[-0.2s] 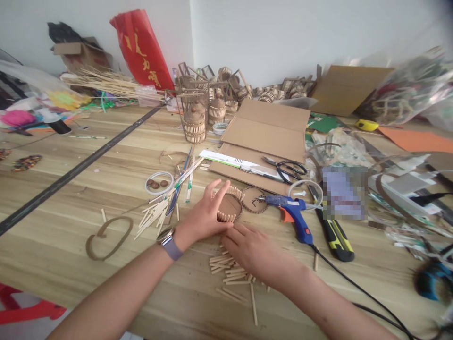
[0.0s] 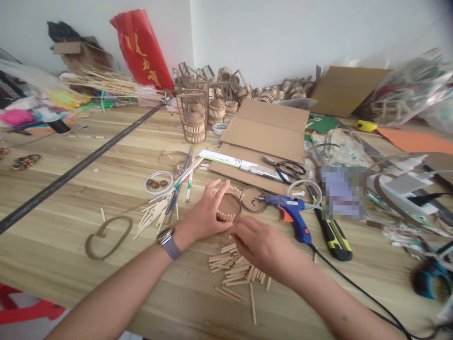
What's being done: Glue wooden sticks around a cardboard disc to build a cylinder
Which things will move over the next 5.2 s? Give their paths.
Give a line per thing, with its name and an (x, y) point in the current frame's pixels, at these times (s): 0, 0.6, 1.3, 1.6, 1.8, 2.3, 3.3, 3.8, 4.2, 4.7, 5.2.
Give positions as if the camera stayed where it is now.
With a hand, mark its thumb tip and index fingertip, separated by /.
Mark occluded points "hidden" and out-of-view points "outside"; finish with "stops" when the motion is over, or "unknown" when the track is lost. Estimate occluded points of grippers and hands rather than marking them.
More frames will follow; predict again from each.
blue hot glue gun: (292, 210) (292, 210) (292, 210) (292, 210) (292, 210) (292, 210) (292, 208) (289, 216) (285, 224) (273, 229) (271, 229)
left hand: (229, 221)/(228, 181) (231, 222)/(229, 181) (229, 220)/(230, 181) (229, 220)/(230, 181) (228, 220)/(230, 181) (231, 230)/(232, 184) (229, 221)/(227, 179) stops
right hand: (237, 234)/(233, 239) (240, 219)/(236, 222) (238, 218)/(235, 220) (238, 217)/(236, 220) (238, 218)/(235, 221) (238, 218)/(236, 221) (292, 210)/(299, 223) unknown

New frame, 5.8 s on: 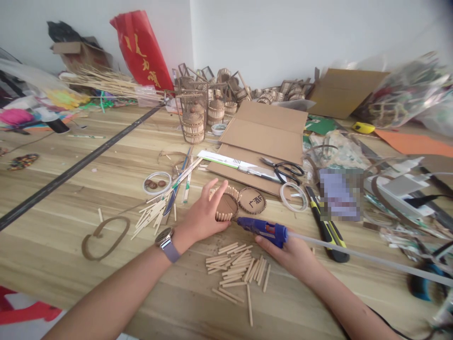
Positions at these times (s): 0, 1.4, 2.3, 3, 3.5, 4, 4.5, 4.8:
blue hot glue gun: (268, 230) (291, 208) (288, 210) stops
short wooden stick: hidden hidden hidden (224, 247) (236, 219) (232, 220) stops
right hand: (256, 235)/(251, 232) (293, 212)/(296, 220) (240, 260)/(235, 269) (236, 255)/(229, 260) (242, 221)/(236, 223) (237, 220)/(232, 223) stops

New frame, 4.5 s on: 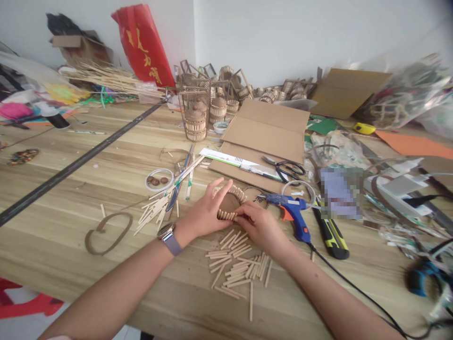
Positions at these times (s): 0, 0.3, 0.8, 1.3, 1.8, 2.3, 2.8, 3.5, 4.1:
blue hot glue gun: (292, 208) (292, 208) (292, 208) (292, 208) (292, 207) (286, 221) (273, 227) (269, 228) (268, 228)
right hand: (238, 216)/(233, 220) (239, 215)/(234, 221) (238, 216)/(233, 220) (270, 209)/(266, 213) (286, 213)/(297, 224) (274, 227)/(273, 233) (260, 233)/(253, 228) (258, 233)/(254, 235) (258, 234)/(254, 235)

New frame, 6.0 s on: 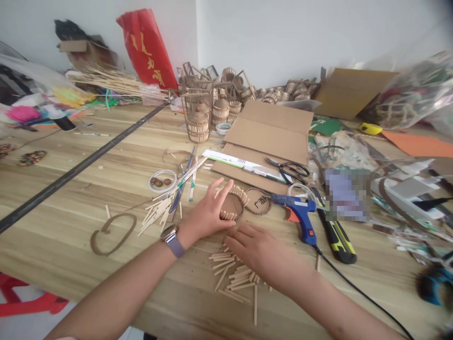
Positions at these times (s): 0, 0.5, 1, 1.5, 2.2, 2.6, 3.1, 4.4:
blue hot glue gun: (299, 210) (299, 210) (299, 210) (299, 210) (299, 210) (299, 210) (299, 210) (296, 222)
right hand: (235, 246)/(232, 250) (236, 242)/(233, 249) (246, 218)/(242, 221) (240, 217)/(237, 221) (240, 217)/(238, 222) (240, 217)/(238, 221) (269, 205)/(263, 208) (283, 229)/(278, 233)

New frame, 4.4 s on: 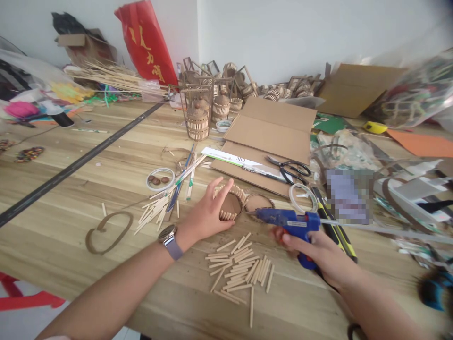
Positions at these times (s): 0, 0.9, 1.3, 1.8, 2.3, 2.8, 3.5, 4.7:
blue hot glue gun: (295, 224) (276, 232) (273, 233) (272, 233) (273, 233) (273, 233) (301, 207) (295, 208)
right hand: (281, 230)/(277, 234) (263, 238)/(256, 229) (261, 238)/(260, 237) (261, 238)/(259, 237) (261, 238)/(259, 237) (261, 238)/(261, 241) (296, 212)/(294, 217) (238, 231)/(230, 234)

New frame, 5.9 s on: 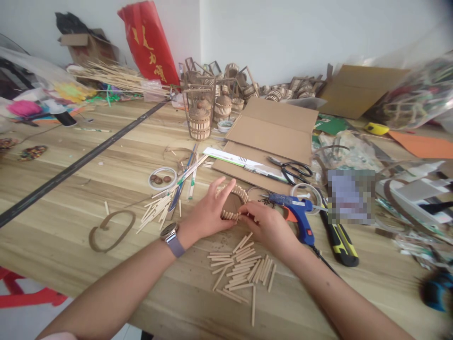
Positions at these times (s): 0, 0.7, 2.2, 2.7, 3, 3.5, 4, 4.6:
blue hot glue gun: (297, 208) (297, 208) (295, 209) (311, 204) (287, 224) (277, 231) stops
right hand: (243, 216)/(238, 218) (243, 215)/(239, 218) (290, 213)/(305, 228) (293, 212)/(294, 219) (273, 230)/(275, 238) (263, 236)/(256, 228) (263, 235)/(256, 230) (263, 235)/(259, 234)

